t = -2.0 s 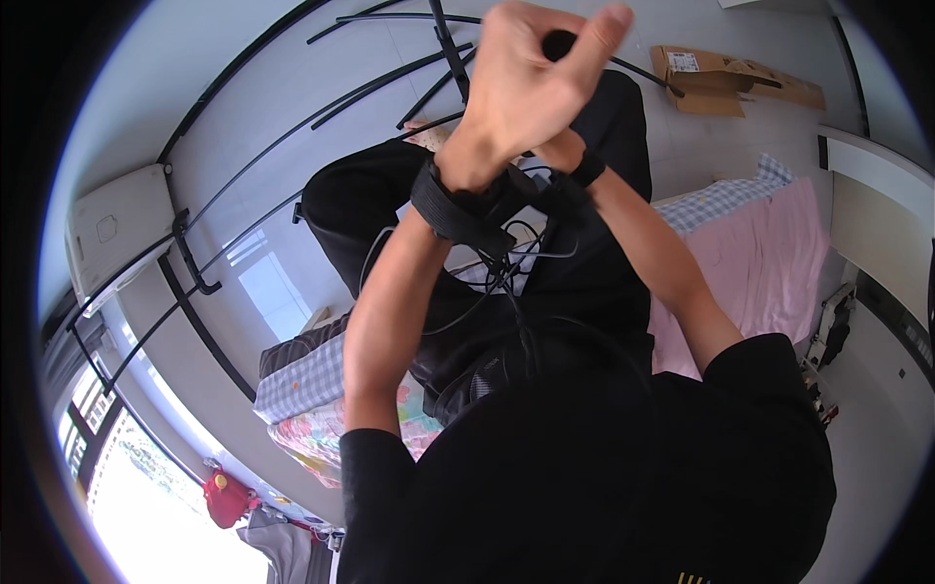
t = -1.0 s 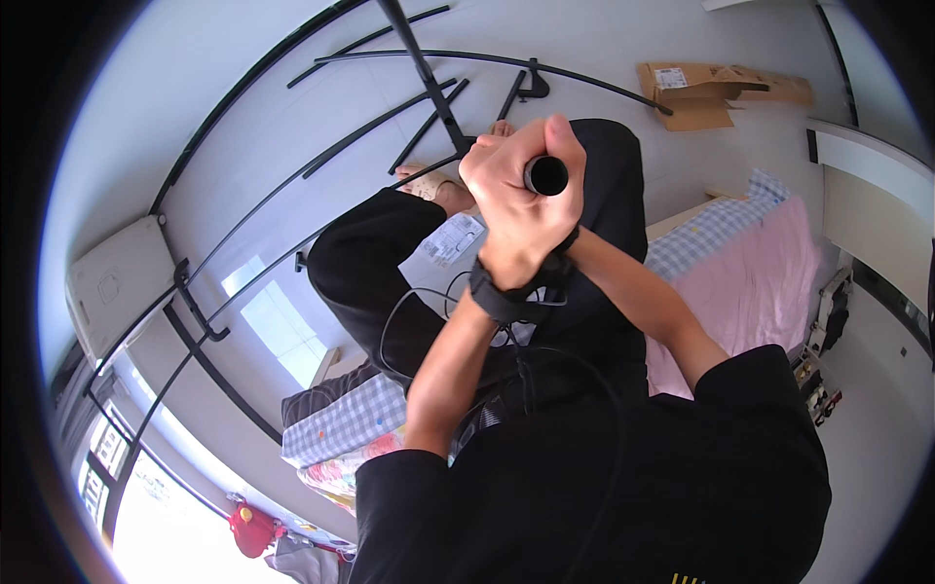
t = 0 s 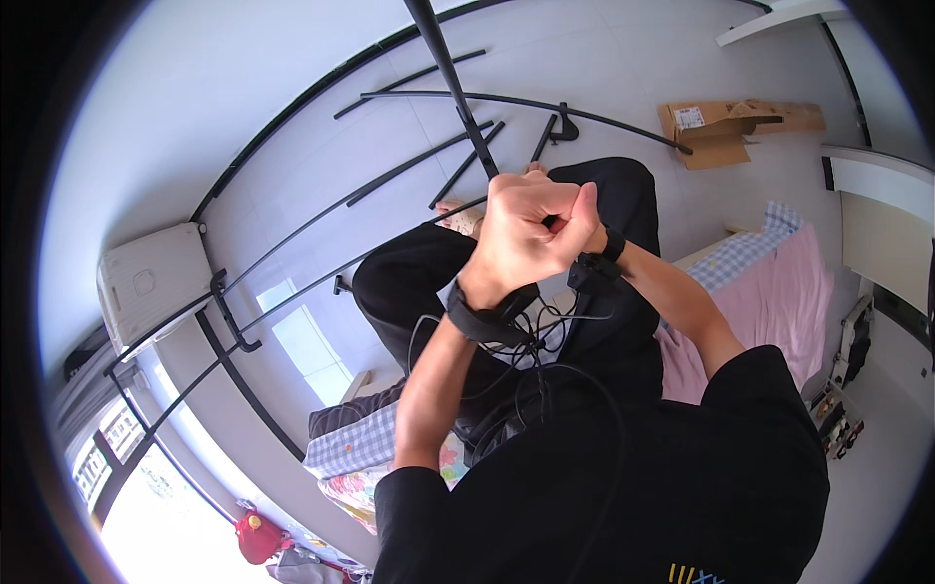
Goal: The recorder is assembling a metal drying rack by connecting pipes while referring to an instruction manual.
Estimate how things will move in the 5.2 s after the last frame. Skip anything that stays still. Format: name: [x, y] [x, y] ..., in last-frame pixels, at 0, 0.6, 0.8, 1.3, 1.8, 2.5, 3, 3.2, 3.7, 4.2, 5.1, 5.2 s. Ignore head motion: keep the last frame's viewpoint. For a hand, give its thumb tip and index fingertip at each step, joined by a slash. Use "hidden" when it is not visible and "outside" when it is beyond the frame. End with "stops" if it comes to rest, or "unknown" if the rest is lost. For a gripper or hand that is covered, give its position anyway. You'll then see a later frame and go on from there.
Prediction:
long black upright pipe: [552, 223] [539, 234] [509, 351] [511, 344] [481, 252] [465, 219] [498, 284] stops
black metal rack frame: [343, 241] [343, 241] [343, 241] [322, 242] [319, 233] [322, 234] [324, 222] stops
white instruction sheet: [480, 276] [480, 276] [480, 276] [480, 276] [480, 276] [480, 276] [480, 276] [480, 276] [450, 226] [467, 465] [522, 540] [522, 536]
left hand: [588, 189]/[560, 221] [574, 192]/[560, 203] [374, 342]/[363, 314] [393, 462]/[394, 458] [385, 454]/[388, 452] [382, 453]/[385, 453] [377, 466]/[388, 469] [381, 473]/[394, 478] [373, 459]/[385, 463] [417, 425]/[403, 393] [450, 551]/[424, 527] [464, 550]/[429, 520]
right hand: [511, 189]/[509, 172] [512, 182]/[513, 177] [494, 164]/[510, 187] [451, 96]/[473, 118] [458, 38]/[470, 56] [477, 57]/[494, 67] [514, 254]/[508, 239] [504, 257]/[488, 240] [480, 220]/[476, 208] [530, 403]/[475, 343] [686, 480]/[660, 463] [678, 491]/[656, 468]

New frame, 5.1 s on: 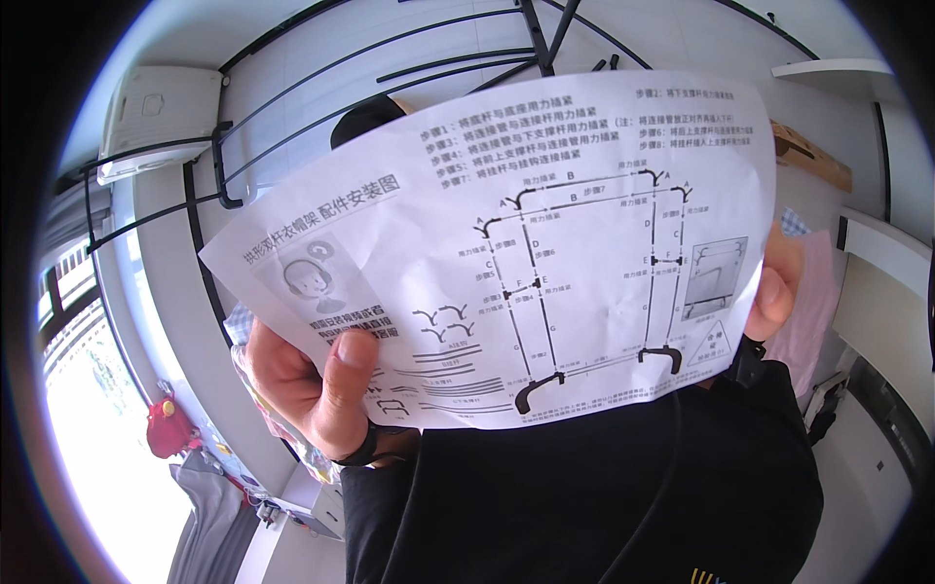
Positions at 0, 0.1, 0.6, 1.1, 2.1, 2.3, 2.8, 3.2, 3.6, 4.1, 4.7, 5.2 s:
white instruction sheet: [511, 255] [507, 267] [492, 269] [498, 257] [503, 261] [482, 263] [463, 261] [462, 260] [462, 263] [463, 262] [461, 265] [470, 271]
left hand: [335, 332]/[315, 276] [362, 337]/[330, 275] [365, 342]/[334, 277] [345, 341]/[327, 293] [356, 336]/[334, 284] [358, 334]/[333, 282] [352, 322]/[335, 274] [352, 325]/[333, 275] [354, 329]/[334, 275] [356, 326]/[336, 277] [360, 323]/[339, 276] [350, 326]/[331, 277]
right hand: [774, 276]/[717, 288] [761, 303]/[708, 304] [708, 301]/[708, 299] [698, 301]/[692, 302] [686, 300]/[687, 298] [683, 298]/[679, 297] [664, 290]/[665, 294] [669, 288]/[669, 295] stops

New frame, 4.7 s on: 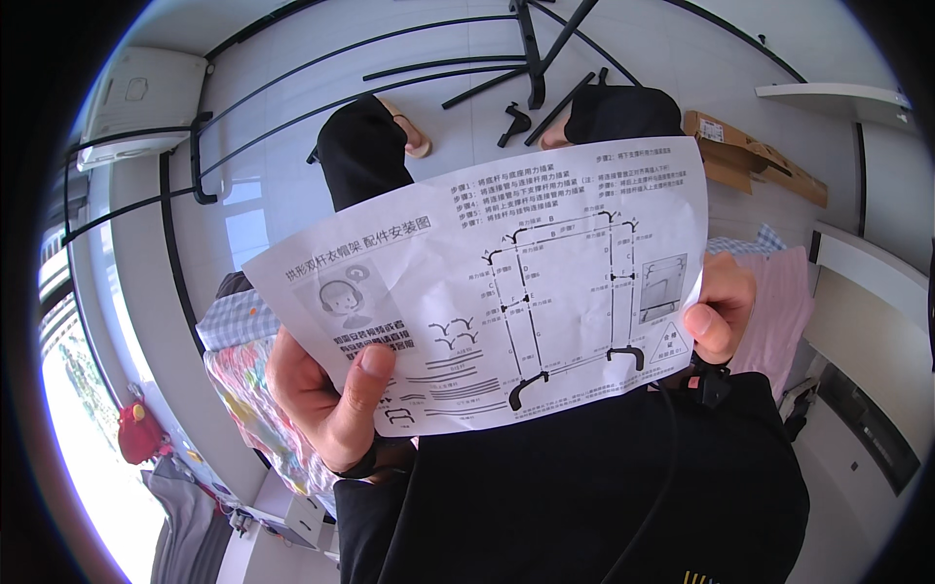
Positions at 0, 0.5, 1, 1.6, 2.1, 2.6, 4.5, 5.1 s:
white instruction sheet: [497, 291] [489, 292] [489, 293] [487, 288] [482, 285] [481, 286] [344, 200] [329, 214]
left hand: [375, 348]/[342, 292] [365, 352]/[334, 293] [367, 351]/[337, 296] [369, 348]/[342, 290] [359, 352]/[334, 302] [359, 348]/[331, 300] [338, 230]/[302, 207] [340, 239]/[291, 208]

